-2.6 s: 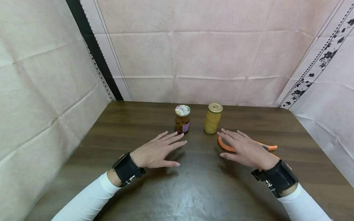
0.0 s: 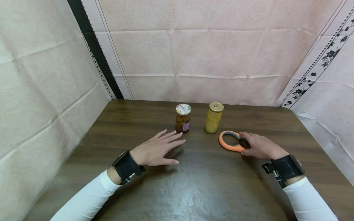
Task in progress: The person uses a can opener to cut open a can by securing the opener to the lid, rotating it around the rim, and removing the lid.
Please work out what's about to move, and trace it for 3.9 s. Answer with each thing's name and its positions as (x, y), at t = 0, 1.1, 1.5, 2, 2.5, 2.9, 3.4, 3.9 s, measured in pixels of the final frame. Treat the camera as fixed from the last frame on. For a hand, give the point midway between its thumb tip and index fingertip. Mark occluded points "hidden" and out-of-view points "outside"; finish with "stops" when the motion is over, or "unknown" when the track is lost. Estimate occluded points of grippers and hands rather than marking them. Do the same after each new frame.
right hand: (238, 144) (250, 149) (252, 149) (252, 144) (250, 142) (250, 143) (248, 144) (245, 145)

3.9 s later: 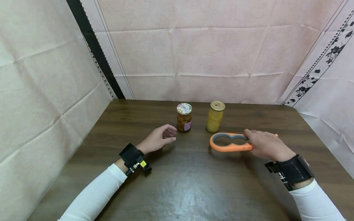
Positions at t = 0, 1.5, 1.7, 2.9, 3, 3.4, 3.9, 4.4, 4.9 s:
orange and gray jar opener: (236, 147) (229, 152) (229, 152) (227, 155) (227, 155) (227, 155) (226, 156) stops
left hand: (175, 134) (176, 119) (179, 118) (187, 116) (187, 116) (187, 116) (187, 116) (188, 117) (188, 119)
right hand: (247, 144) (238, 148) (238, 148) (235, 150) (235, 150) (234, 150) (234, 151) stops

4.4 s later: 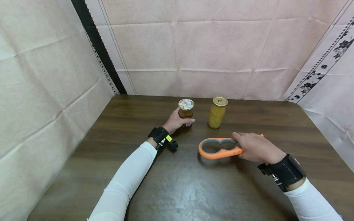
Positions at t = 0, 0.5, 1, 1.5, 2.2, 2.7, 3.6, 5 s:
orange and gray jar opener: (227, 153) (225, 153) (224, 152) (224, 153) (225, 153) (226, 151) (225, 157) (222, 159)
brown jar with white patterned lid: (186, 114) (185, 114) (185, 115) (185, 117) (186, 120) (186, 122) (186, 125) (187, 129)
left hand: (190, 113) (190, 115) (191, 117) (190, 119) (191, 122) (191, 124) (192, 128) (193, 133)
right hand: (235, 148) (233, 148) (233, 148) (233, 148) (234, 149) (235, 146) (227, 148) (226, 145)

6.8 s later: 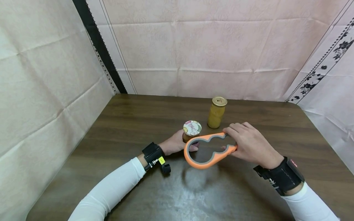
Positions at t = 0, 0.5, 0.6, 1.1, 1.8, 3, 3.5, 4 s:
orange and gray jar opener: (220, 155) (219, 155) (219, 155) (219, 156) (218, 157) (215, 159) stops
brown jar with white patterned lid: (192, 135) (193, 137) (193, 137) (195, 139) (198, 143) (204, 153) (206, 155) (206, 155)
left hand: (197, 140) (198, 145) (198, 145) (200, 146) (206, 152) (214, 147) (214, 153) (214, 151)

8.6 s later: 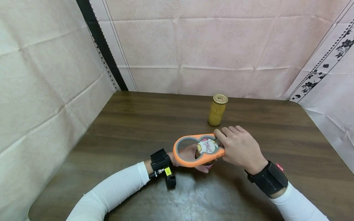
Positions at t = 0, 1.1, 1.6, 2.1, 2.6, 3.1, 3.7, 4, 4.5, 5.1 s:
right hand: (218, 140) (215, 139) (214, 139) (211, 139) (211, 139) (209, 139) (210, 136) (209, 134) (208, 132) (209, 129)

